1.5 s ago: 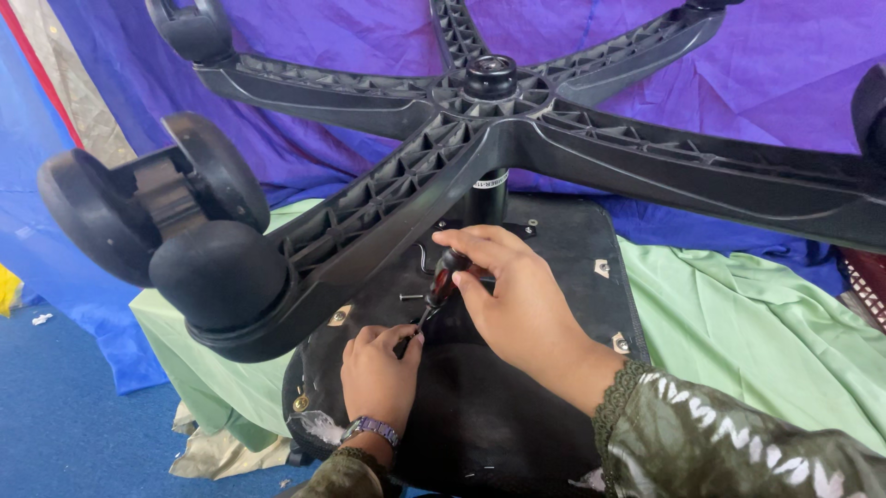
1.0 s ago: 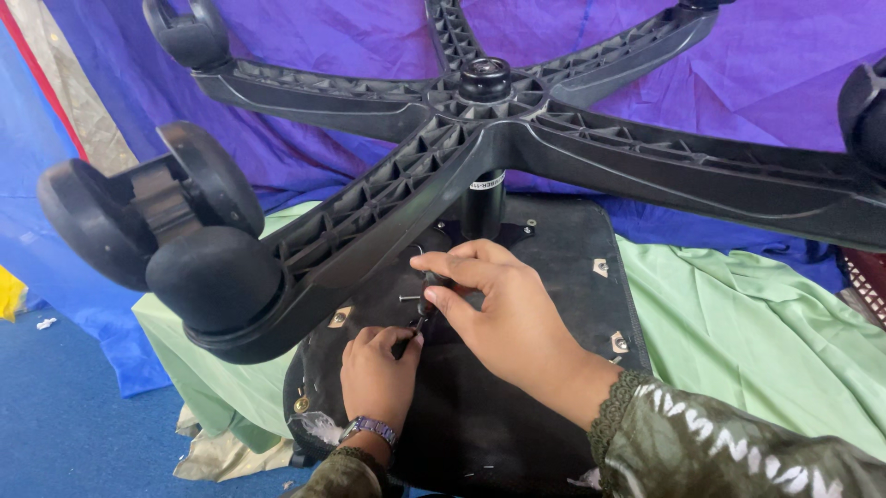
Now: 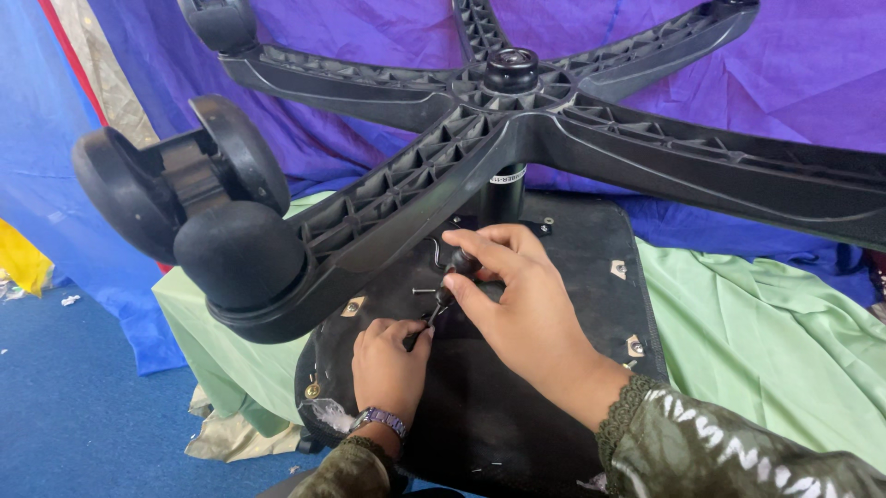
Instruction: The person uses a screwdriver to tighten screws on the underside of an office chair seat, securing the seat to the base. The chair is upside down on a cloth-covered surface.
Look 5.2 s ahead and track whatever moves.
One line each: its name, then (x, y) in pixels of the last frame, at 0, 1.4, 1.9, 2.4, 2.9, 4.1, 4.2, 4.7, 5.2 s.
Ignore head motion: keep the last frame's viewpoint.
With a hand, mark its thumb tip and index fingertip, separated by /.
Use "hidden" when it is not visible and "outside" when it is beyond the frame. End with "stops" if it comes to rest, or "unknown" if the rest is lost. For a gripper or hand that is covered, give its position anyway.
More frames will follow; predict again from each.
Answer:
right hand: (454, 284)/(448, 238) (464, 279)/(448, 233) (463, 286)/(444, 234) (452, 289)/(441, 248) (458, 288)/(445, 246) (459, 286)/(450, 255) (475, 273)/(469, 229) (479, 277)/(480, 232) (480, 272)/(458, 228)

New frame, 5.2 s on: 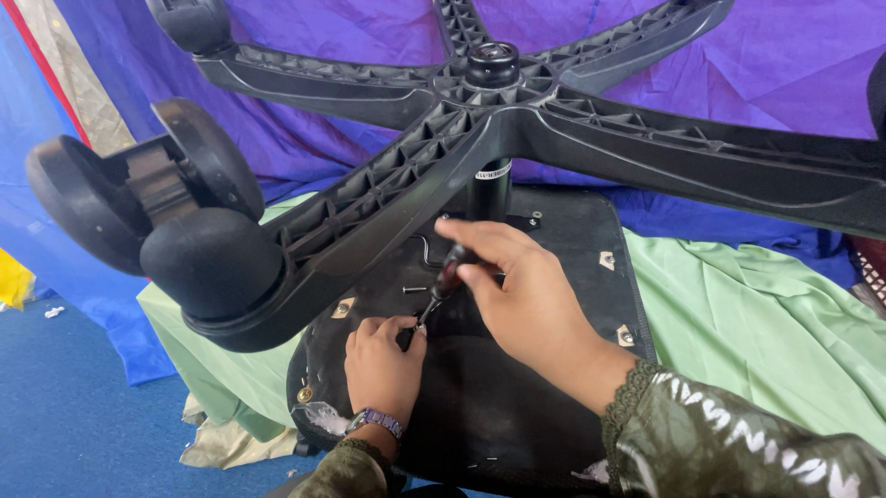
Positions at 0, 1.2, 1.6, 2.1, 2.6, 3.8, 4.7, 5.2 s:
left hand: (420, 331)/(411, 325) (419, 333)/(415, 326) (422, 334)/(414, 323) (420, 332)/(410, 327) (422, 333)/(411, 326) (407, 316)/(393, 302) (423, 236)/(416, 228) (351, 222)/(322, 196)

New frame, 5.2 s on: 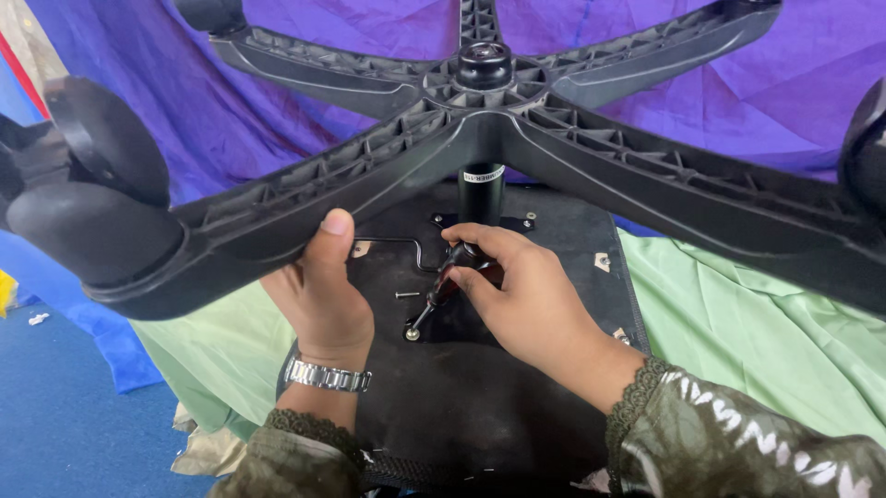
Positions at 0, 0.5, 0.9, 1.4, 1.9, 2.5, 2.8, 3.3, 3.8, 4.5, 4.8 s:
left hand: (335, 218)/(307, 191) (337, 219)/(332, 204) (420, 327)/(409, 308) (423, 335)/(413, 330) stops
right hand: (453, 277)/(447, 233) (453, 278)/(445, 235) (455, 272)/(459, 240) (453, 277)/(433, 236) (450, 264)/(444, 205) (448, 269)/(427, 230) (429, 283)/(423, 243) (427, 279)/(426, 234) (440, 267)/(424, 228) (426, 280)/(418, 243) (439, 273)/(422, 232)

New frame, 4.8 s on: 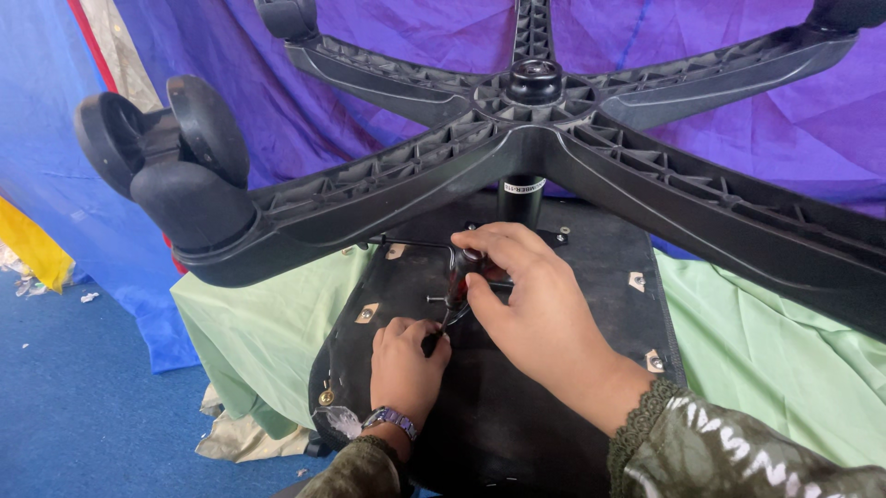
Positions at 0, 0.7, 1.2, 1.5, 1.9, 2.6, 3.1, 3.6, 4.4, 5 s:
right hand: (468, 275)/(454, 234) (452, 293)/(451, 251) (462, 287)/(454, 235) (460, 287)/(449, 250) (465, 287)/(464, 239) (452, 289)/(452, 244) (473, 280)/(456, 239) (471, 283)/(452, 240) (452, 289)/(444, 252) (457, 285)/(444, 247)

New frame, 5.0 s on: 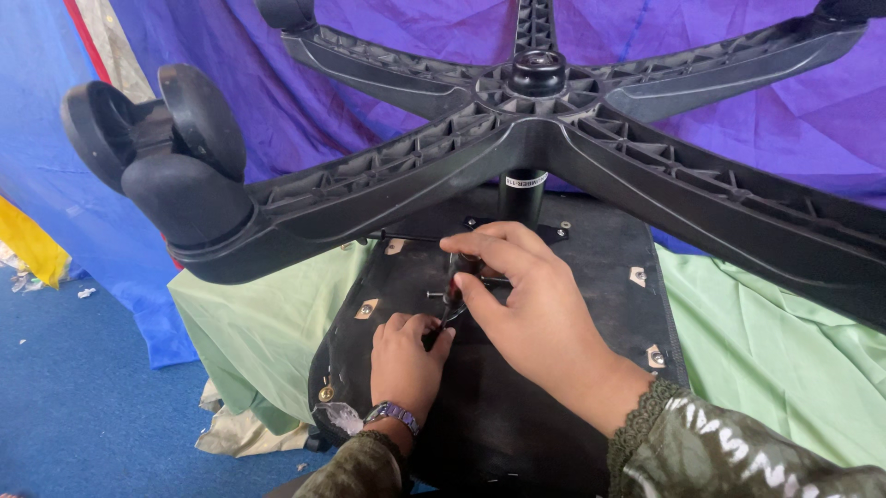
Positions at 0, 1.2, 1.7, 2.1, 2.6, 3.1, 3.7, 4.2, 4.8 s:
right hand: (460, 281)/(446, 243) (472, 273)/(456, 224) (475, 279)/(454, 228) (461, 283)/(445, 245) (458, 283)/(442, 245) (458, 285)/(443, 252) (458, 287)/(437, 250) (452, 291)/(433, 247) (448, 298)/(437, 250)

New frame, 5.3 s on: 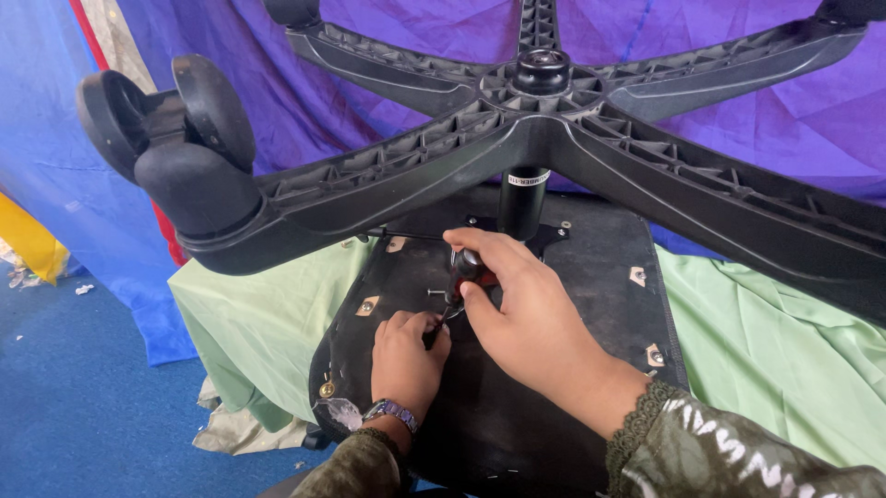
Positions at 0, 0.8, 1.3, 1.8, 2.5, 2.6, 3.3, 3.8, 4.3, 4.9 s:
red and black screwdriver: (457, 284) (482, 279) (547, 319) (555, 329) (589, 321) (590, 329) (459, 281) (411, 255) (398, 250) (366, 252)
silver screw: hidden (433, 329) hidden hidden (479, 353) stops
metal washer: hidden hidden (442, 328) (449, 336) (460, 347) stops
left hand: (445, 330)/(438, 322) (448, 330)/(436, 329) (437, 312)/(429, 320) (459, 330)/(445, 331) (450, 324)/(443, 325) (436, 328)/(434, 322) (361, 321)/(347, 302) (365, 319)/(359, 306) stops
right hand: (463, 286)/(447, 234) (502, 269)/(506, 228) (610, 300)/(603, 303) (622, 310)/(611, 313) (673, 304)/(653, 311) (673, 310)/(655, 320) (499, 255)/(499, 248) (428, 231)/(434, 219) (403, 229)/(408, 213) (371, 222)/(360, 213)

